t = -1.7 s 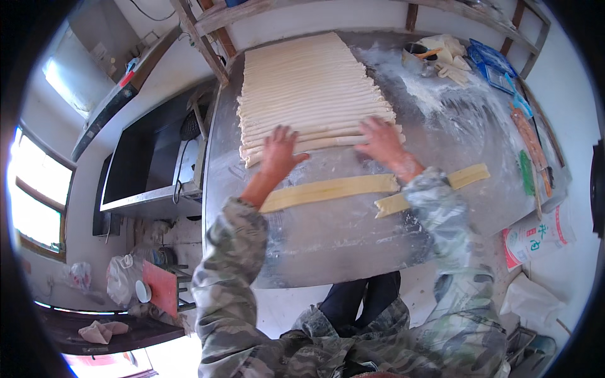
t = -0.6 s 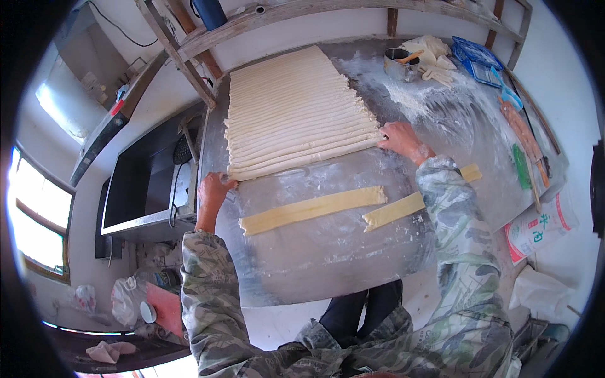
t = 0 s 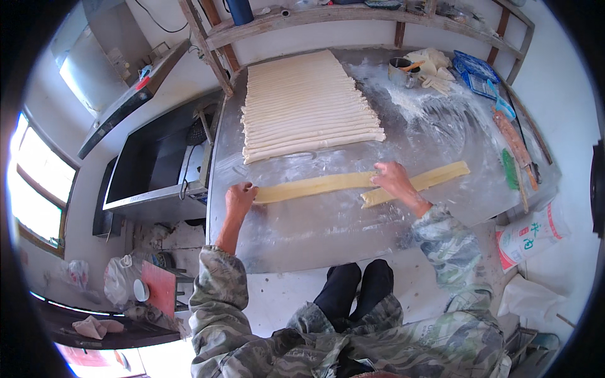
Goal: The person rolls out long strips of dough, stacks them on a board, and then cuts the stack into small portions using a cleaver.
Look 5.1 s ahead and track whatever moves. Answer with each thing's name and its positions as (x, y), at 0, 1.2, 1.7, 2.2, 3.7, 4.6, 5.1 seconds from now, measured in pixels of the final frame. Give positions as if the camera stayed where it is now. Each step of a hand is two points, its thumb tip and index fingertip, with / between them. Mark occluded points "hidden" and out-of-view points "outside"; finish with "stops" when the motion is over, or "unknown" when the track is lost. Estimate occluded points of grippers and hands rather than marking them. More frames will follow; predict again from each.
long dough strip: (314, 185) (310, 244) (316, 244) (315, 248) (294, 254) (288, 253) (292, 248)
left hand: (254, 189)/(252, 188) (350, 227)/(353, 216) (364, 236)/(365, 228) (351, 249)/(351, 241) (273, 258)/(274, 245) (243, 264)/(242, 252) (249, 250)/(248, 243)
right hand: (373, 177)/(375, 167) (374, 225)/(371, 214) (382, 232)/(379, 224) (381, 250)/(379, 235) (295, 260)/(293, 241) (251, 263)/(248, 245) (348, 234)/(349, 223)

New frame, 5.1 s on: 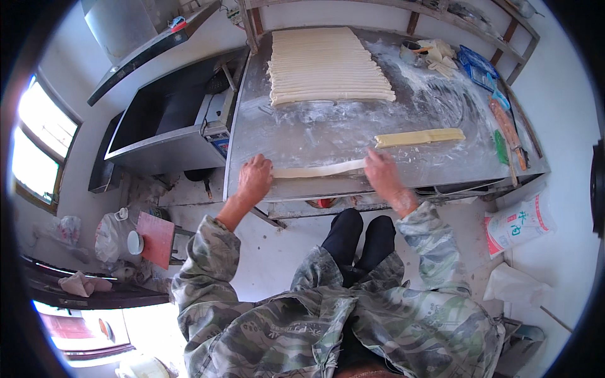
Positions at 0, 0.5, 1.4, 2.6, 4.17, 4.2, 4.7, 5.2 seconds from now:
long dough strip: (317, 171) (319, 170) (326, 170) (340, 110) (339, 98) (340, 97) (335, 99) (335, 99)
long dough strip: (421, 137) (421, 137) (421, 137) (421, 137) (421, 137) (421, 137) (421, 133) (383, 143)
left hand: (270, 176)/(271, 170) (272, 183)/(273, 174) (269, 183)/(268, 176) (281, 115)/(279, 110) (303, 110)/(288, 91) (301, 111)/(287, 92) (384, 148)/(377, 133) (314, 164)/(314, 156)
right hand: (363, 170)/(365, 160) (324, 173)/(322, 161) (308, 178)/(301, 166) (395, 113)/(392, 98) (380, 107)/(388, 89) (379, 107)/(388, 89) (442, 130)/(448, 126) (416, 144)/(419, 136)

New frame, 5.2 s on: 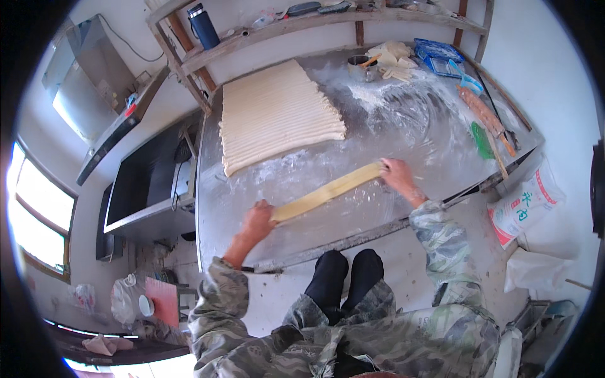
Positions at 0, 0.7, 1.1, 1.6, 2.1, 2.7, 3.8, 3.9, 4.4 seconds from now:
long dough strip: (328, 192) (267, 230) (265, 230) (266, 232) (268, 239) (270, 240) (263, 237) stops
left hand: (275, 221)/(274, 213) (314, 219)/(311, 206) (329, 216)/(327, 201) (323, 222)/(322, 213) (310, 228)/(310, 215) (285, 235)/(285, 222) (276, 235)/(276, 222) (276, 235)/(275, 221) (276, 241)/(278, 234)
right hand: (380, 171)/(382, 160) (332, 204)/(331, 195) (339, 203)/(335, 197) (341, 224)/(335, 212) (343, 221)/(339, 210) (310, 232)/(304, 216) (291, 225)/(287, 217) stops

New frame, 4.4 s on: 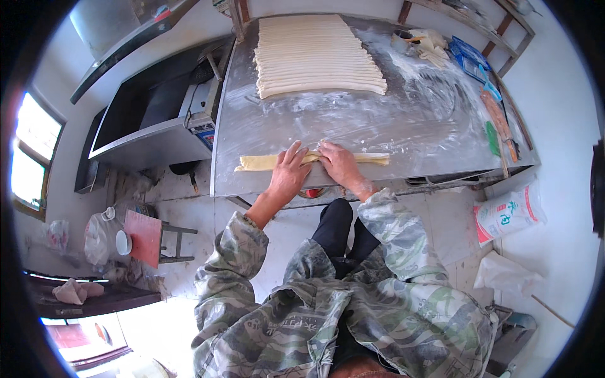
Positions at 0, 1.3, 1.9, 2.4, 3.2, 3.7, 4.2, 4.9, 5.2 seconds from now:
long dough strip: (313, 158) (328, 156) (326, 158) (317, 158) (304, 162) (299, 164) (296, 163) (290, 163) (301, 134)
left hand: (306, 172)/(310, 166) (365, 159)/(370, 150) (327, 160)/(329, 149) (301, 168)/(305, 153) (274, 173)/(275, 161) (253, 175)/(256, 167) (237, 182)/(239, 169) (240, 173)/(239, 167) (250, 149)/(248, 139)
right hand: (321, 157)/(320, 150) (376, 158)/(371, 157) (431, 135)/(429, 133) (336, 166)/(333, 151) (294, 176)/(290, 157) (280, 177)/(276, 159) (258, 181)/(254, 164) (337, 165)/(340, 153) (354, 142)/(355, 130)

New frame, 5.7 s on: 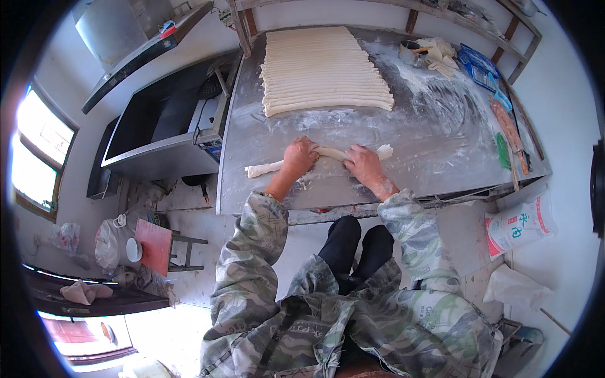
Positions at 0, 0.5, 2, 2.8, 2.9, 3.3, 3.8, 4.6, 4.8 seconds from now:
long dough strip: (325, 152) (323, 153) (327, 160) (330, 121) (334, 109) stops
left hand: (317, 155)/(317, 147) (320, 158)/(321, 152) (334, 164)/(333, 158) (280, 130)/(280, 124) (284, 121)/(283, 115) (275, 121)/(271, 116) (316, 119)/(308, 99) (377, 117)/(375, 100) (375, 116)/(372, 98)
right hand: (347, 163)/(351, 157) (330, 157)/(330, 149) (418, 135)/(418, 130) (374, 125)/(377, 122) (378, 117)/(381, 116) (381, 117)/(384, 114) (392, 119)/(397, 118) (388, 114)/(391, 112) (390, 114)/(392, 112)

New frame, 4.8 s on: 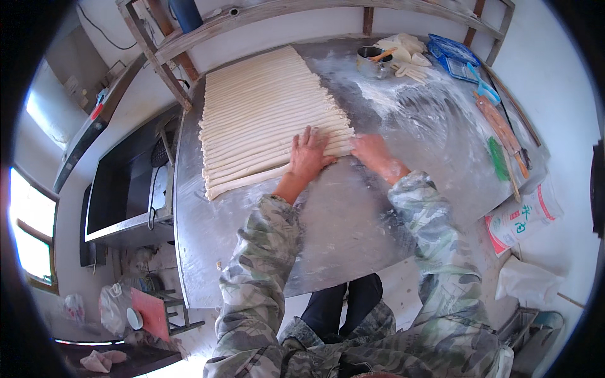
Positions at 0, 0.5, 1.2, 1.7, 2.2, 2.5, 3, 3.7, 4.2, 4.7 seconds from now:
steel cleaver: hidden hidden hidden hidden (511, 96) (511, 96) (525, 122) (524, 113) (523, 106) (480, 63)
left hand: (331, 159)/(324, 136) (252, 183)/(234, 155) (296, 175)/(282, 142) (338, 154)/(322, 134) (349, 155)/(347, 149) (337, 164)/(337, 168) (368, 176)/(360, 172) (365, 184)/(357, 183) (356, 173)/(350, 173) (332, 146)/(329, 145)
right hand: (349, 152)/(353, 148) (355, 151)/(355, 143) (350, 153)/(349, 131) (356, 137)/(360, 117) (452, 138)/(451, 139) (523, 170)/(523, 172) (517, 163)/(519, 164) (499, 141)/(499, 143) (532, 146)/(532, 140) (484, 163)/(480, 160)

